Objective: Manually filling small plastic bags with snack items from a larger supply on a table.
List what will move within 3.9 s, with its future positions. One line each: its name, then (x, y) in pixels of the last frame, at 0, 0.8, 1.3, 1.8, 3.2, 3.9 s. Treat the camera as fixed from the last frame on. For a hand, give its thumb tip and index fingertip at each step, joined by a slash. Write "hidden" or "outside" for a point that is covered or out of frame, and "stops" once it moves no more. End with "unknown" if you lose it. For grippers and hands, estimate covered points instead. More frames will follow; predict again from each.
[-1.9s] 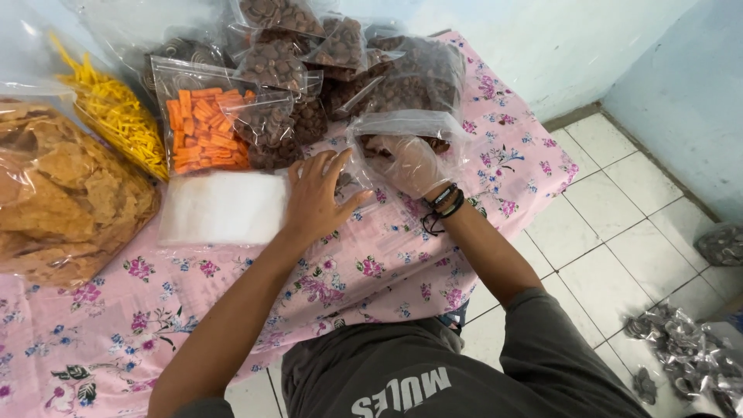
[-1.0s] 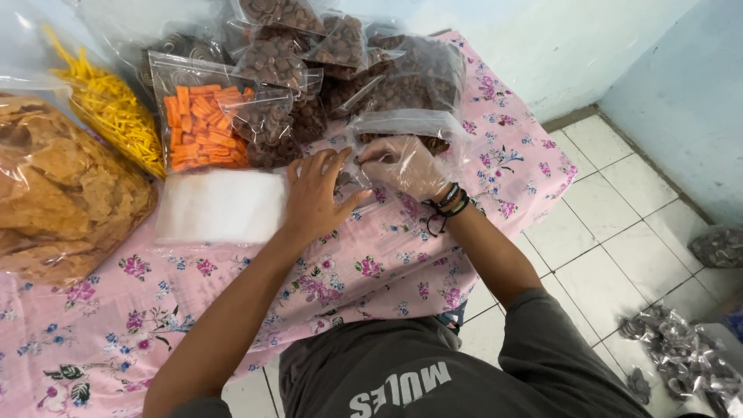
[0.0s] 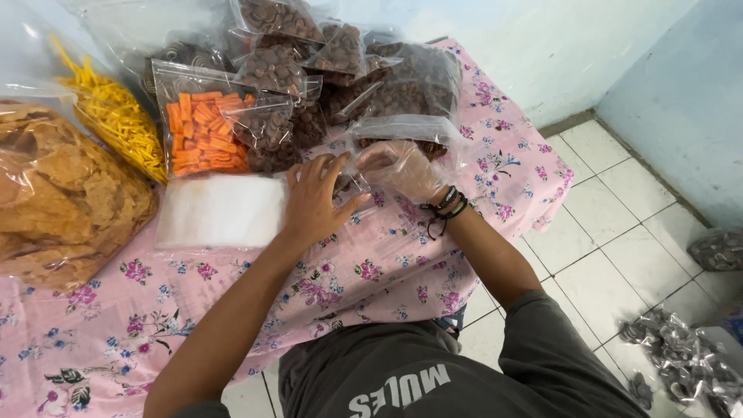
right hand: (362, 179)/(358, 159) (367, 163)/(360, 147) (368, 150)/(363, 154) (374, 166)/(368, 155) (373, 159)/(365, 154) (373, 159)/(365, 148)

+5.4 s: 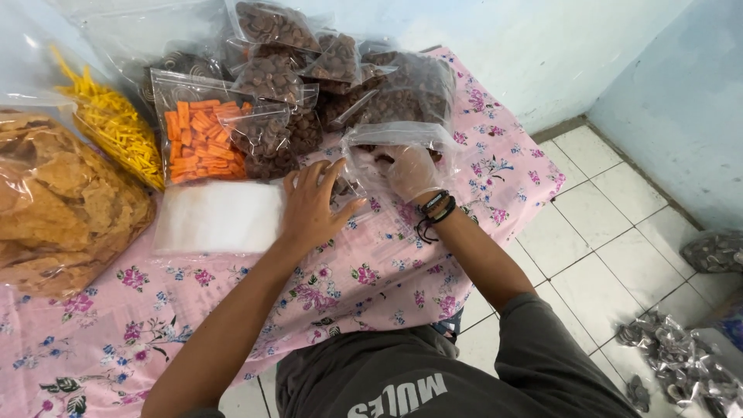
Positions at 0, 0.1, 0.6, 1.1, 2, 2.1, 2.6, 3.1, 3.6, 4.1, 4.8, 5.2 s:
handful of brown snack pieces: hidden hidden (380, 157) (365, 168) hidden hidden hidden hidden hidden hidden hidden hidden
right hand: (373, 162)/(372, 155) (374, 165)/(373, 168) (371, 161)/(365, 152) (362, 174)/(356, 160) (355, 177)/(352, 165) (356, 172)/(353, 161) (363, 172)/(353, 150) (367, 168)/(355, 154) (373, 157)/(377, 151) (375, 178)/(359, 150) (370, 170)/(357, 156) (369, 160)/(360, 143)

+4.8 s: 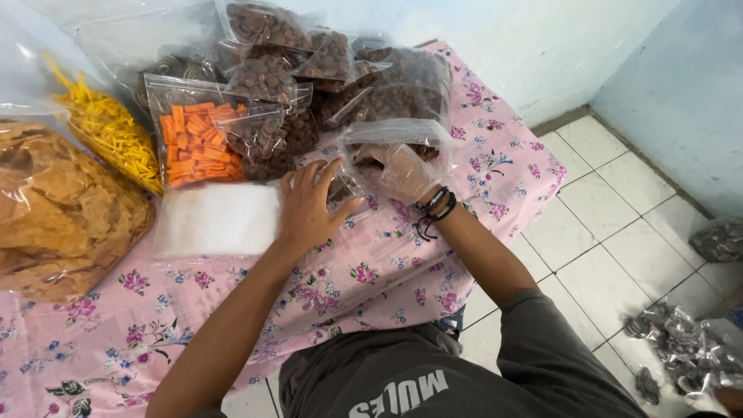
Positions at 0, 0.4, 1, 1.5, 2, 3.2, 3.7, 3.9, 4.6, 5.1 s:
handful of brown snack pieces: (369, 161) (370, 160) (369, 162) (371, 162) (371, 159) (356, 173) hidden hidden hidden hidden
right hand: (366, 169)/(353, 155) (364, 159)/(355, 142) (367, 169)/(351, 155) (368, 165)/(354, 158) (355, 165)/(355, 154) (342, 176)/(341, 170) (350, 167)/(349, 157) (356, 157)/(357, 153) (371, 159)/(378, 160) (366, 165)/(381, 159)

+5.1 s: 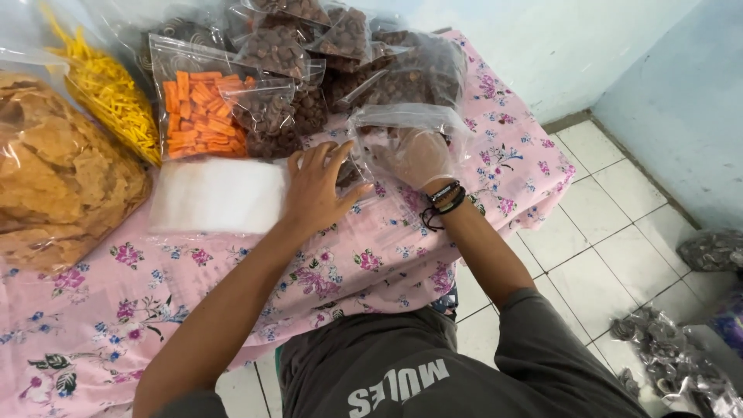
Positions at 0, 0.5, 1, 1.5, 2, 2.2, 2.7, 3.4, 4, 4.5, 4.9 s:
handful of brown snack pieces: hidden hidden hidden hidden (375, 135) (377, 129) (371, 147) (361, 156) hidden hidden hidden
right hand: (375, 150)/(390, 145) (375, 153)/(372, 149) (370, 153)/(368, 136) (373, 159)/(378, 135) (365, 147)/(364, 123) (367, 144)/(370, 128) (364, 156)/(359, 145) (355, 155)/(355, 147) (355, 138)/(364, 137) (361, 136)/(364, 134) (376, 139)/(377, 136)

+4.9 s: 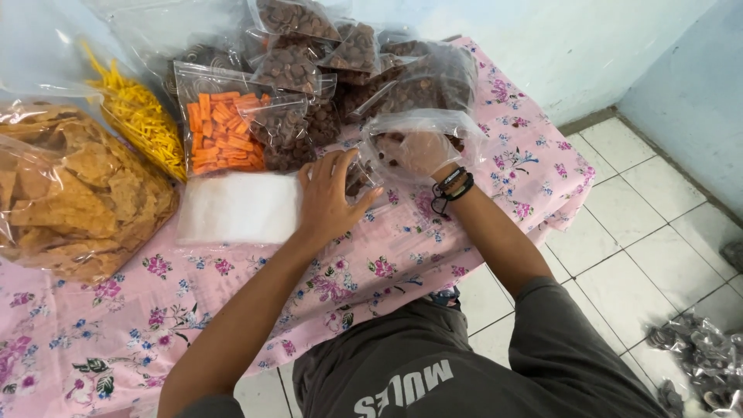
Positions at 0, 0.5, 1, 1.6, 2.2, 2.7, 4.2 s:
handful of brown snack pieces: hidden hidden (389, 144) (388, 150) (390, 154) (391, 147) (375, 152)
right hand: (387, 146)/(388, 143) (389, 150)/(395, 141) (385, 154)/(384, 139) (391, 165)/(387, 158) (389, 167)/(385, 148) (382, 157)/(376, 150) (366, 164)/(360, 150)

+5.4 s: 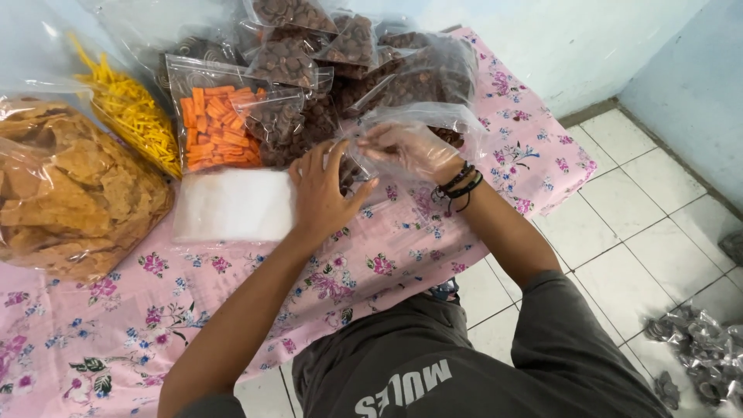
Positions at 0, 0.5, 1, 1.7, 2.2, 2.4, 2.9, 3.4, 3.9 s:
small clear plastic bag of brown snacks: (352, 171) (354, 171) (353, 171) (343, 160) (343, 158) (346, 160) (354, 169) (353, 172) (358, 177)
handful of brown snack pieces: hidden hidden hidden hidden hidden hidden (389, 142) (374, 148) hidden
left hand: (375, 181)/(347, 143) (375, 184)/(350, 145) (376, 183)/(351, 145) (371, 171)/(335, 133) (368, 171)/(328, 134) (373, 174)/(332, 135) (380, 181)/(354, 141) (381, 181)/(351, 141) (377, 183)/(367, 147)
right hand: (375, 140)/(366, 136) (375, 152)/(360, 144) (370, 163)/(359, 152) (390, 144)/(379, 139) (383, 136)/(373, 127) (381, 136)/(374, 126) (379, 139)/(377, 123) (375, 142)/(369, 131) (369, 165)/(354, 164)

